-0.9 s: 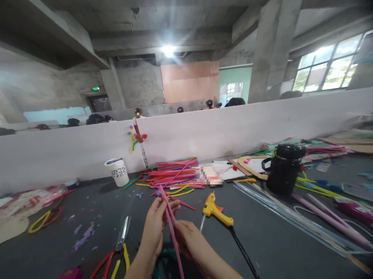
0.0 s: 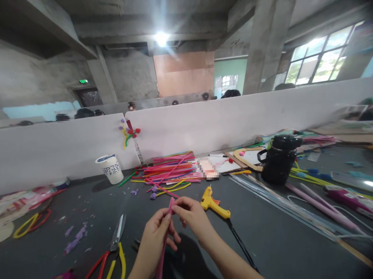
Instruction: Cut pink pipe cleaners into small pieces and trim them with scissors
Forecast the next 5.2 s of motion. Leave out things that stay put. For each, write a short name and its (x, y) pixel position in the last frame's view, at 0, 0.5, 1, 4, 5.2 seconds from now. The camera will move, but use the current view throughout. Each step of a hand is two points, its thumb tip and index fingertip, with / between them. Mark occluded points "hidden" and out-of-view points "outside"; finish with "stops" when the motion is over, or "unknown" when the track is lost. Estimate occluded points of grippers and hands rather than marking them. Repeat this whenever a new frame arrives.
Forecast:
pink pipe cleaners: (166, 234) (164, 237) (168, 216) outside (181, 215)
red and yellow scissors: (114, 246) (114, 246) (114, 246) (140, 221) (201, 208)
left hand: (173, 213)/(176, 212) (171, 222)/(176, 229) (171, 213)/(173, 221) (111, 248)/(114, 264) (184, 216)/(186, 223)
right hand: (173, 207)/(173, 209) (171, 214)/(170, 216) (170, 213)/(170, 213) (139, 239)/(140, 223) (193, 215)/(197, 213)

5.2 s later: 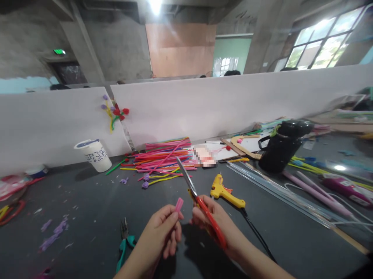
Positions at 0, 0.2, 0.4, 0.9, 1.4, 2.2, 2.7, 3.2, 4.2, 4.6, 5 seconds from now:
pink pipe cleaners: (176, 211) (179, 242) (182, 244) (181, 222) (177, 223) (141, 243) (142, 240) (140, 242) (141, 249) stops
red and yellow scissors: (198, 200) (205, 195) (205, 195) (195, 207) (187, 206) (188, 227) (185, 227) (185, 227) (177, 219) stops
left hand: (180, 211)/(182, 219) (188, 219)/(191, 228) (190, 220)/(192, 230) (184, 222)/(185, 242) (183, 221)/(183, 229) (162, 206)/(164, 215) (163, 205)/(164, 214) (162, 206)/(163, 214) (164, 206)/(165, 214) (163, 207)/(163, 215) (162, 211)/(162, 217)
right hand: (191, 212)/(196, 208) (189, 213)/(193, 205) (188, 212)/(194, 206) (182, 216)/(194, 208) (177, 216)/(188, 208) (185, 246)/(196, 244) (181, 243)/(193, 247) (180, 243)/(192, 247) (170, 223)/(188, 246) (171, 223)/(188, 241) (171, 221)/(188, 239)

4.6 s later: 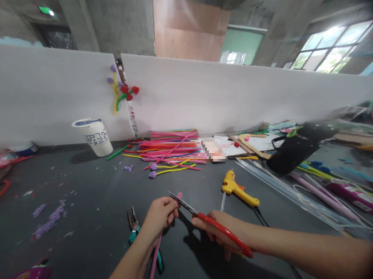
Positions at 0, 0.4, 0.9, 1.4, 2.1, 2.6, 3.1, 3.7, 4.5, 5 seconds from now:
red and yellow scissors: (198, 215) (196, 213) (193, 211) (188, 191) (193, 186) (201, 193) (207, 217) (205, 218) (201, 217) (201, 219)
left hand: (180, 200)/(179, 208) (177, 204)/(178, 210) (179, 200)/(178, 210) (188, 205)/(186, 221) (188, 204)/(188, 218) (179, 197)/(180, 203) (179, 196)/(180, 202) (180, 197)/(180, 208) (178, 202)/(179, 211) (179, 203)/(179, 214)
right hand: (192, 218)/(212, 238) (191, 216)/(210, 235) (198, 226)/(207, 229) (184, 204)/(191, 208) (187, 200)/(193, 208) (199, 206)/(208, 207) (208, 228)/(223, 240) (207, 230)/(221, 241) (200, 223)/(216, 238) (200, 224)/(221, 242)

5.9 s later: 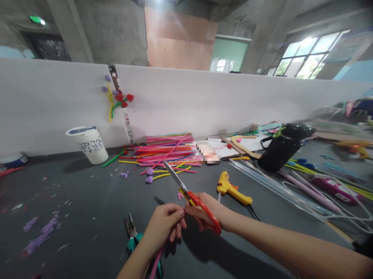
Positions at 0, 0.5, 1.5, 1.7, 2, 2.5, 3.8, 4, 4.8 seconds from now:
pink pipe cleaners: (163, 247) (161, 254) (159, 244) (158, 244) (158, 244) (157, 242) (161, 251) (163, 250) (158, 242)
red and yellow scissors: (188, 195) (187, 206) (202, 219) (200, 218) (200, 218) (198, 217) (190, 194) (188, 196) (200, 213)
left hand: (186, 209)/(186, 222) (190, 220)/(190, 230) (176, 198)/(177, 209) (176, 199)/(177, 210) (175, 200)/(176, 212) (175, 199)/(175, 212) (187, 210)/(181, 203) (189, 211)/(184, 210) (174, 198)/(174, 206)
right hand: (187, 210)/(190, 214) (195, 222)/(194, 222) (202, 233)/(217, 240) (202, 233)/(215, 239) (202, 230)/(213, 238) (198, 226)/(212, 237) (187, 208)/(191, 225) (187, 212)/(192, 218) (201, 226)/(214, 232)

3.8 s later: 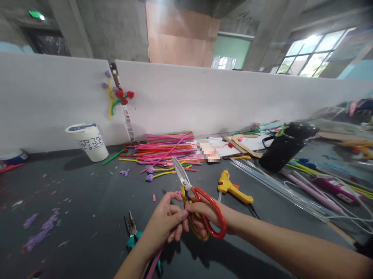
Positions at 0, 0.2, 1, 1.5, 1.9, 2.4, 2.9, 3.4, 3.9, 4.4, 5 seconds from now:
pink pipe cleaners: (161, 250) (163, 248) (158, 241) (158, 238) (158, 238) (157, 242) (158, 240) (160, 241) (162, 244) (163, 250) (157, 237)
red and yellow scissors: (191, 192) (189, 194) (201, 212) (200, 214) (201, 213) (201, 217) (197, 216) (197, 196) (189, 192) (188, 200) (199, 200)
left hand: (187, 208)/(182, 202) (189, 210)/(185, 209) (175, 197)/(174, 205) (177, 198)/(177, 206) (177, 198)/(177, 209) (177, 198)/(177, 212) (176, 199)/(176, 213) (179, 200)/(180, 208) (186, 207)/(186, 221) (192, 216)/(191, 230) (173, 196)/(174, 202)
right hand: (188, 207)/(192, 224) (188, 210)/(192, 217) (202, 225)/(214, 231) (199, 224)/(216, 234) (200, 223)/(215, 234) (201, 227)/(216, 239) (194, 224)/(214, 234) (198, 194)/(205, 222) (189, 209)/(196, 218) (197, 216)/(195, 217) (197, 212)/(208, 217)

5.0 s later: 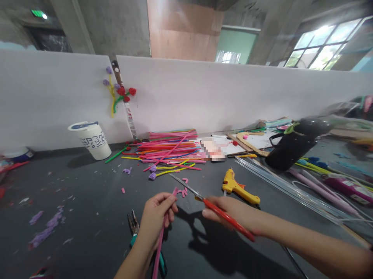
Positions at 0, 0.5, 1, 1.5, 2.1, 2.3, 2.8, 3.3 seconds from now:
pink pipe cleaners: (161, 237) (162, 238) (162, 238) (161, 238) (168, 240) (170, 244) (171, 247) (165, 237)
red and yellow scissors: (203, 200) (205, 217) (204, 217) (198, 215) (200, 189) (193, 193) (191, 198) (200, 190)
left hand: (177, 195)/(178, 201) (179, 197)/(180, 205) (180, 197)/(180, 205) (177, 198)/(176, 210) (188, 204)/(190, 211) (192, 209)/(191, 218) (195, 215)/(195, 225) (182, 200)/(182, 206)
right hand: (202, 213)/(214, 218) (206, 233)/(222, 238) (205, 233)/(221, 238) (199, 228)/(216, 233) (196, 204)/(200, 209) (192, 209)/(196, 212) (197, 213)/(199, 216) (199, 206)/(208, 210)

